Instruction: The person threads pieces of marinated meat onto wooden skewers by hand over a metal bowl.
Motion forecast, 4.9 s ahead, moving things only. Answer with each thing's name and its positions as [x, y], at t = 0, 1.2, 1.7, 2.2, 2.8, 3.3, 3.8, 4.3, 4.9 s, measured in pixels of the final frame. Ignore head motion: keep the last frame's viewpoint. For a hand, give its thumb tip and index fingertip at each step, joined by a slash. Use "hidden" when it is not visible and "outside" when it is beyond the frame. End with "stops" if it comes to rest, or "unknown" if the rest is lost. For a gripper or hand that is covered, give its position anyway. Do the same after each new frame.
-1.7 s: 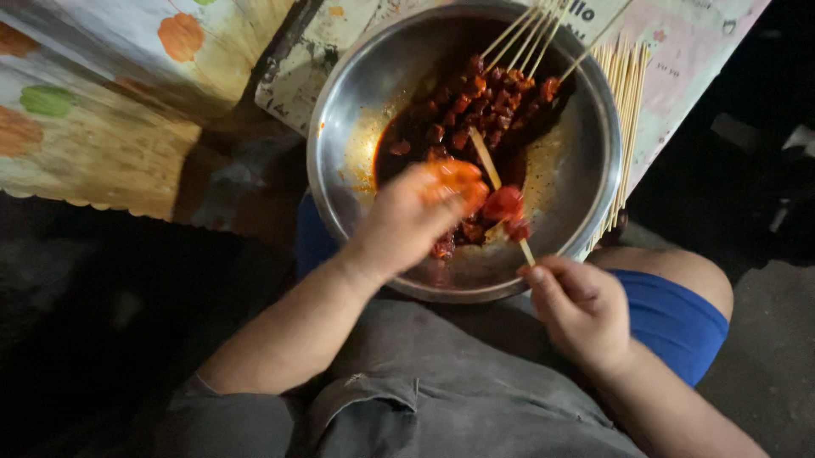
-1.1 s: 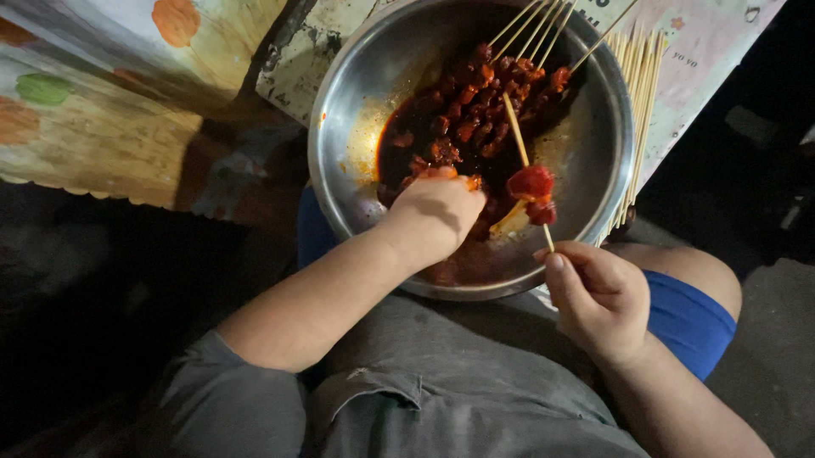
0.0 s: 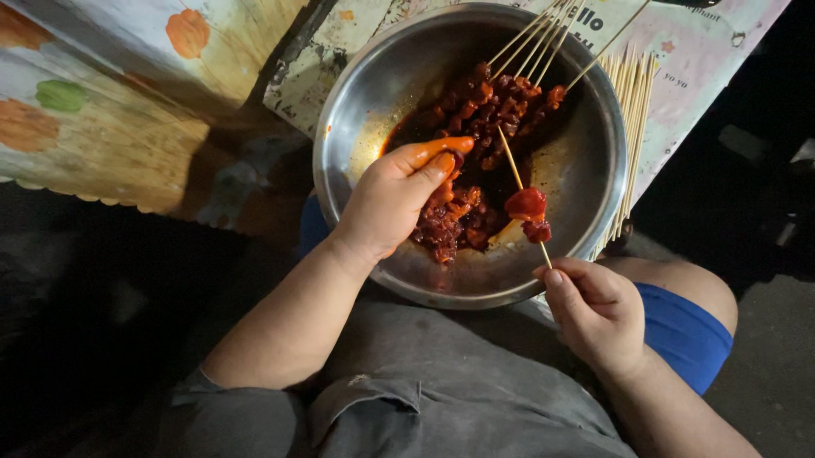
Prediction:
wooden skewer with meat: [526, 201] [491, 223] [494, 233] [495, 237] [500, 245] [500, 229] [530, 205] [531, 207] [537, 206]
piece of marinated meat: [448, 162] [438, 151] [449, 167] [457, 182] [475, 198] [499, 217] [522, 194] [523, 197] [530, 196]
left hand: [449, 163]/[469, 146] [431, 144]/[445, 129] [445, 163]/[461, 146] [448, 164]/[463, 163] [470, 193]/[481, 184] [482, 217]/[497, 189] [460, 224]/[467, 221] [500, 233]/[490, 228] [466, 180]/[490, 168]
right hand: [552, 277]/[540, 272] [533, 290]/[527, 283] [537, 296]/[528, 285] [536, 295]/[526, 287] [532, 299]/[523, 293] [539, 296]/[527, 294] [561, 278]/[548, 276] [561, 280]/[547, 277] [566, 284]/[551, 277]

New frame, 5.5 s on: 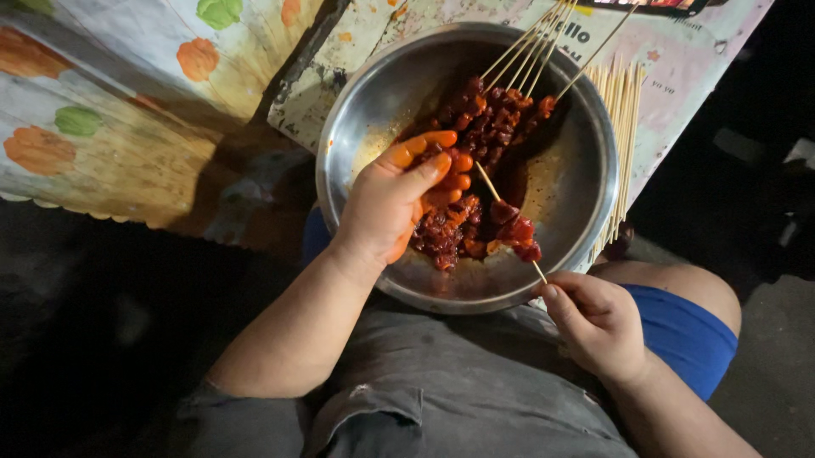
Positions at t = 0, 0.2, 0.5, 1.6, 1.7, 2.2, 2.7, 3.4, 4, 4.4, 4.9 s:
wooden skewer with meat: [512, 223] [495, 233] [489, 235] [500, 229] [503, 231] [499, 234] [499, 242] [494, 244] [497, 231] stops
piece of marinated meat: [504, 214] [486, 224] [481, 227] [492, 224] [496, 227] [494, 226] [495, 239] [493, 241] hidden hidden hidden
piece of marinated meat: [452, 160] [446, 158] [440, 166] [467, 171] [476, 176] [465, 175] [473, 193] [473, 204] [478, 186] stops
left hand: [438, 159]/[451, 139] [428, 145]/[446, 136] [425, 142]/[438, 137] [448, 168]/[464, 158] [458, 174]/[476, 165] [437, 165]/[463, 138] [462, 182]/[478, 172] [465, 200]/[481, 194] [499, 227]/[519, 201] [498, 220]/[512, 216] [488, 207]/[512, 214]
right hand: [548, 292]/[536, 288] [537, 297]/[527, 293] [534, 298]/[525, 292] [536, 292]/[529, 289] [534, 292]/[525, 289] [535, 298]/[525, 294] [536, 300]/[526, 296] [531, 302]/[520, 300] [539, 298]/[526, 297] stops

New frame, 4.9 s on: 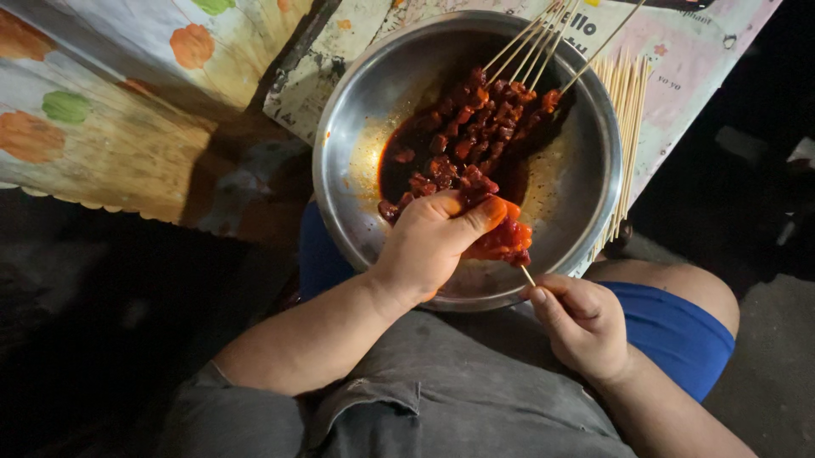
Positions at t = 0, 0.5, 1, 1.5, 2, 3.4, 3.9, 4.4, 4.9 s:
wooden skewer with meat: [502, 226] [504, 218] [586, 163] [562, 76] stops
wooden skewer with meat: hidden hidden hidden hidden hidden [748, 57] [524, 231] [505, 213] [537, 202]
piece of marinated meat: [478, 184] [479, 177] [555, 112] hidden hidden hidden hidden hidden hidden
left hand: [492, 202]/[515, 210] [515, 236]/[518, 193] [469, 239]/[462, 183] [444, 251]/[463, 199] [457, 252]/[462, 200] [449, 244]/[445, 213] [448, 164]/[449, 167] [440, 179]/[445, 171] [438, 147]/[434, 137]
right hand: [537, 297]/[527, 295] [537, 290]/[526, 291] [612, 238]/[608, 224] [591, 95]/[572, 81] [630, 149]/[641, 161] [702, 137]/[699, 139] [580, 317]/[548, 320] [537, 286]/[518, 282] [555, 283]/[535, 276]

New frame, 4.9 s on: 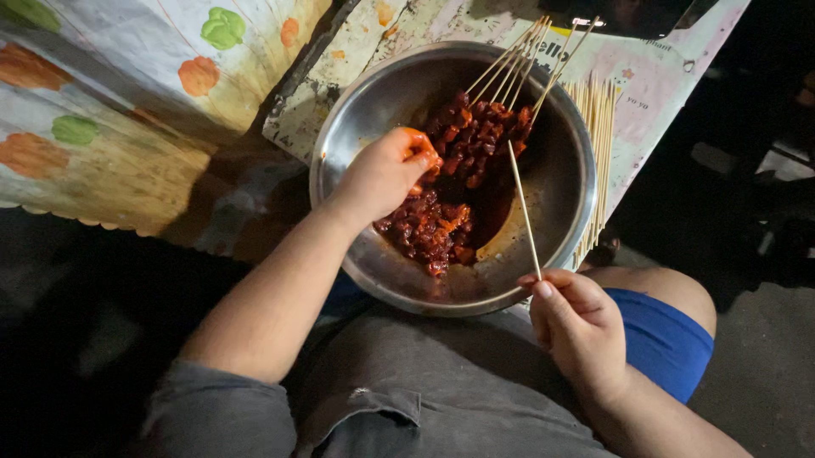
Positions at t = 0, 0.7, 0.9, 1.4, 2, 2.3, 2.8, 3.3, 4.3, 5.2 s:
wooden skewer with meat: [525, 211] [503, 221] [489, 233] [480, 238] [488, 245] [484, 252] [488, 255] [485, 239] [513, 220] [507, 221]
piece of marinated meat: [429, 165] [440, 176] [441, 177] [439, 180] [450, 192] [450, 200] [459, 216] [490, 251] [512, 225] [507, 227]
left hand: [430, 160]/[426, 150] [425, 155]/[440, 150] [428, 159]/[439, 147] [425, 162]/[439, 156] [439, 182]/[458, 167] [440, 182]/[457, 172] [460, 205]/[476, 200] [490, 248]/[504, 240] [404, 176]/[400, 171] [419, 158]/[439, 154]
right hand: [543, 288]/[524, 282] [528, 289]/[517, 281] [516, 295]/[509, 290] [513, 299]/[505, 295] [519, 303]/[506, 300] [515, 306]/[506, 297] [517, 307]/[506, 306] [517, 306]/[509, 306] [539, 290]/[523, 282] [536, 291]/[520, 283]

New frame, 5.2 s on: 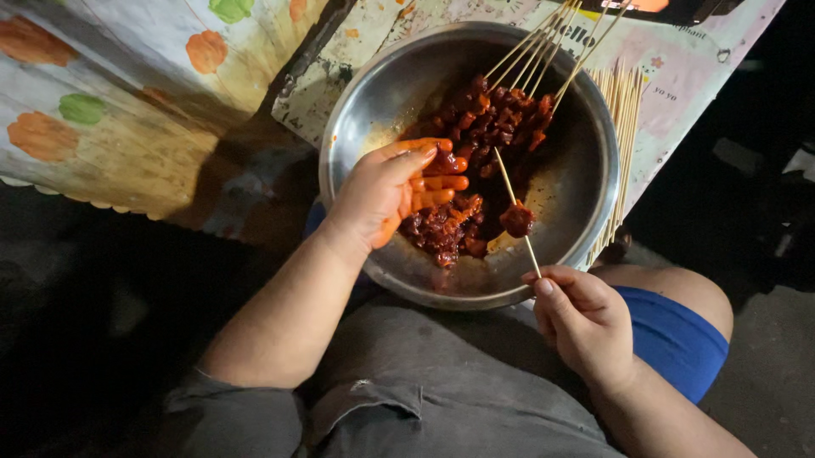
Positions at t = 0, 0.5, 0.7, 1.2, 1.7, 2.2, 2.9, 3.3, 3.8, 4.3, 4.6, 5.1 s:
wooden skewer with meat: [517, 214] [497, 229] [491, 233] [494, 239] [498, 246] [495, 252] [503, 240] [501, 240] [499, 232] [496, 225] [494, 228] [501, 223]
piece of marinated meat: [517, 220] [496, 235] [492, 238] [495, 243] [501, 251] [498, 257] [501, 240] [500, 242] [501, 242] [506, 250] [504, 252] [508, 244]
piece of marinated meat: [442, 162] [441, 158] [434, 156] [449, 171] [462, 189] [462, 207] [479, 192] [481, 197] [484, 207] [481, 197] [482, 200] [496, 219]
left hand: [428, 146]/[449, 143] [433, 151]/[453, 135] [435, 147]/[453, 135] [448, 162]/[468, 151] [456, 180]/[476, 171] [475, 211]/[494, 210] [460, 179]/[485, 161] [472, 181]/[502, 189] [496, 217]/[512, 195] [515, 236]/[529, 235] [469, 180]/[496, 186] [472, 194]/[478, 151]
right hand: [545, 287]/[529, 278] [531, 297]/[518, 290] [529, 298]/[516, 292] [528, 300]/[514, 295] [530, 302]/[517, 296] [529, 311]/[516, 308] [533, 301]/[519, 300] [528, 302]/[518, 296] [529, 302]/[515, 299] [526, 301]/[515, 292] stops

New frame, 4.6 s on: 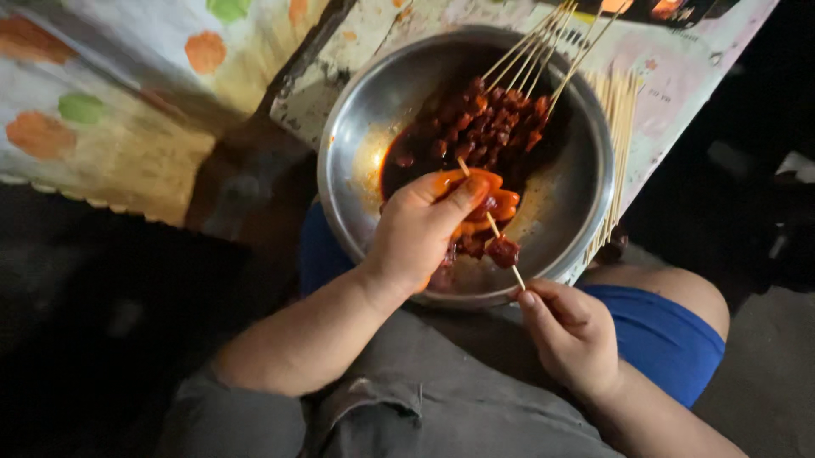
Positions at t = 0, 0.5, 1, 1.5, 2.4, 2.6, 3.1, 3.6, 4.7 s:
wooden skewer with meat: [494, 228] [500, 223] [513, 214] [504, 219] [507, 215] [504, 215] [507, 218] [514, 213] [495, 236]
piece of marinated meat: [503, 252] [508, 244] [522, 241] [513, 245] [516, 241] [514, 240] [516, 244] [523, 237] [508, 259]
piece of marinated meat: [484, 201] [495, 219] [509, 213] [500, 217] [502, 214] [500, 214] [504, 219] [511, 211] [491, 238]
piece of marinated meat: hidden hidden hidden hidden hidden hidden [438, 186] [477, 158] [467, 171]
left hand: [471, 181]/[497, 187] [474, 194]/[479, 152] [402, 190]/[409, 194] [384, 213]/[386, 206] [426, 202]/[422, 177] [426, 208]/[431, 189] [454, 197]/[459, 181] [463, 158]/[468, 147] [458, 161]/[467, 152]
right hand: [526, 300]/[516, 296] [530, 297]/[515, 292] [545, 295]/[531, 287] [535, 296]/[523, 290] [537, 293]/[524, 283] [536, 293]/[525, 283] [539, 291]/[528, 287] [548, 287]/[536, 282] [535, 304]/[523, 296]

